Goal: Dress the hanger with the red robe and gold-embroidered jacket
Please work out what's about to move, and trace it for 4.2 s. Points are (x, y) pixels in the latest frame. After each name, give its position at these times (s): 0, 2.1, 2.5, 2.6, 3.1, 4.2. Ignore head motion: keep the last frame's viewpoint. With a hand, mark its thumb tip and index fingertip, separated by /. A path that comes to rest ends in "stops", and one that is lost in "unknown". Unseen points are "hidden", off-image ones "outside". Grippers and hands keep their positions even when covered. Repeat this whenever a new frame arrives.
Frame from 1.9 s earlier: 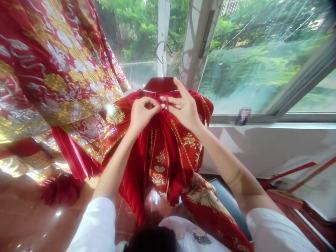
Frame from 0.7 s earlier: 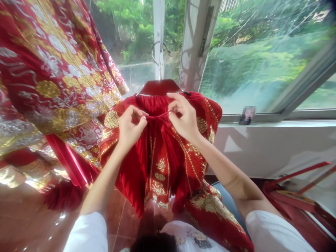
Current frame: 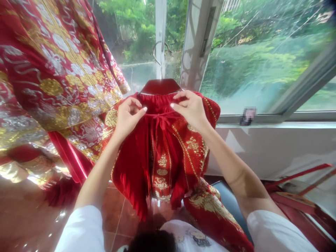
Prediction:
left hand: (146, 110)/(140, 110) (134, 105)/(135, 102) (131, 101)/(130, 106) (131, 101)/(129, 104) (128, 95)/(133, 100) (131, 105)/(129, 106)
right hand: (171, 106)/(173, 103) (216, 99)/(214, 97) (219, 98)/(225, 110) (210, 95)/(215, 107) (198, 93)/(203, 100) (202, 100)/(201, 102)

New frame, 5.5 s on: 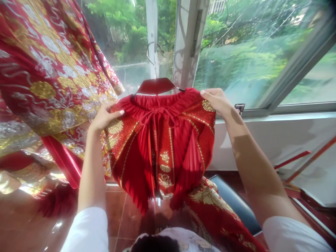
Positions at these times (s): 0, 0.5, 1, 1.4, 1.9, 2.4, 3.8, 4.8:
left hand: (126, 111)/(126, 105) (153, 138)/(152, 134) (151, 141)/(152, 147) (154, 173)/(155, 177) (155, 184)/(157, 185) (157, 194)/(160, 198) (155, 122)/(157, 124) (157, 120)/(162, 125)

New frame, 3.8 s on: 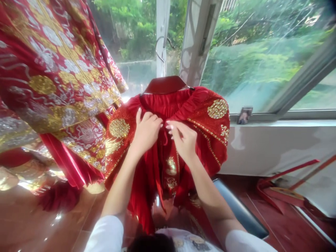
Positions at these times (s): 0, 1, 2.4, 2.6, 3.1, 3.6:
red pleated robe with gold embroidery: (167, 147) (170, 143) (171, 140) (171, 138) (164, 140) (163, 142)
left hand: (160, 124)/(161, 126) (162, 123)/(167, 127) (170, 139)/(171, 138) (164, 142)/(164, 143) (152, 149)/(155, 147) (150, 149)/(156, 150)
right hand: (173, 127)/(166, 125) (176, 125)/(170, 124) (208, 141)/(204, 131) (179, 141)/(172, 138) (177, 193)/(177, 192) (160, 154)/(160, 159)

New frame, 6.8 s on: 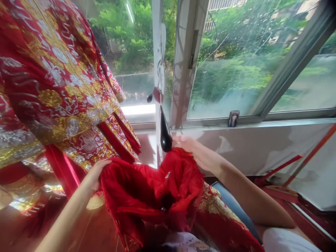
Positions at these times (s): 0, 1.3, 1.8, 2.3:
red pleated robe with gold embroidery: (155, 193) (164, 163) (169, 158) (177, 166)
red and black clothes hanger: (160, 105) hidden hidden (162, 95)
left hand: (113, 163)/(113, 161) (107, 104)/(107, 107) (157, 134)/(155, 138) (201, 101)/(191, 107)

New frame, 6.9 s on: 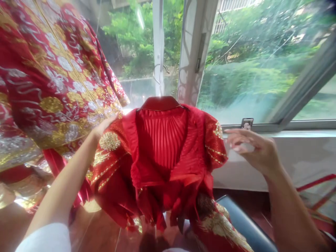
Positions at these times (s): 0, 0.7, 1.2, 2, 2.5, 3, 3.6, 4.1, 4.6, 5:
red pleated robe with gold embroidery: (160, 161) (165, 157) (165, 158) (166, 161) (163, 159) (165, 164) (164, 162) (178, 159) (177, 158) (179, 154)
left hand: (119, 112)/(128, 124) (128, 105)/(125, 117) (132, 110)/(127, 122) (122, 120)/(119, 127) (141, 165)/(142, 171) (187, 109)/(183, 109) (193, 112)/(187, 108) (211, 111)/(189, 112) (205, 106)/(193, 106) (200, 105)/(190, 107)
right hand: (223, 143)/(221, 135) (193, 97)/(191, 100) (196, 101)/(197, 106) (223, 127)/(221, 132) (194, 157)/(193, 157) (196, 157)/(196, 152) (210, 131)/(210, 129) (231, 107)/(238, 112) (228, 98)/(236, 100) (232, 90)/(241, 94)

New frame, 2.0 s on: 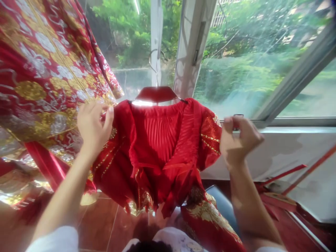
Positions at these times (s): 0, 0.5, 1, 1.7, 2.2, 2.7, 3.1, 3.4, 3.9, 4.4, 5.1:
red pleated robe with gold embroidery: (160, 154) (158, 153) (160, 157) (159, 155) (172, 152) (171, 151) (173, 148) (170, 151) (167, 159) (154, 163) (154, 157)
red and black clothes hanger: (156, 94) (156, 94) (150, 95) (154, 93) (156, 93) (154, 93) (158, 93) (157, 93) (151, 95) (147, 95) (156, 95)
left hand: (115, 112)/(112, 119) (135, 159)/(136, 165) (184, 102)/(179, 101) (189, 106)/(183, 101) (207, 104)/(185, 105) (201, 99)/(189, 98) (197, 98)/(186, 100) (192, 97)/(190, 89) (184, 95)/(175, 95) (184, 95)/(173, 100) (121, 108)/(122, 113)
right hand: (218, 120)/(215, 126) (188, 150)/(188, 150) (190, 151)/(190, 146) (205, 125)/(205, 123) (226, 100)/(232, 106) (223, 92)/(231, 94) (228, 84)/(236, 88) (230, 84)/(227, 79) (210, 104)/(210, 106) (181, 127)/(178, 119) (200, 108)/(196, 114)

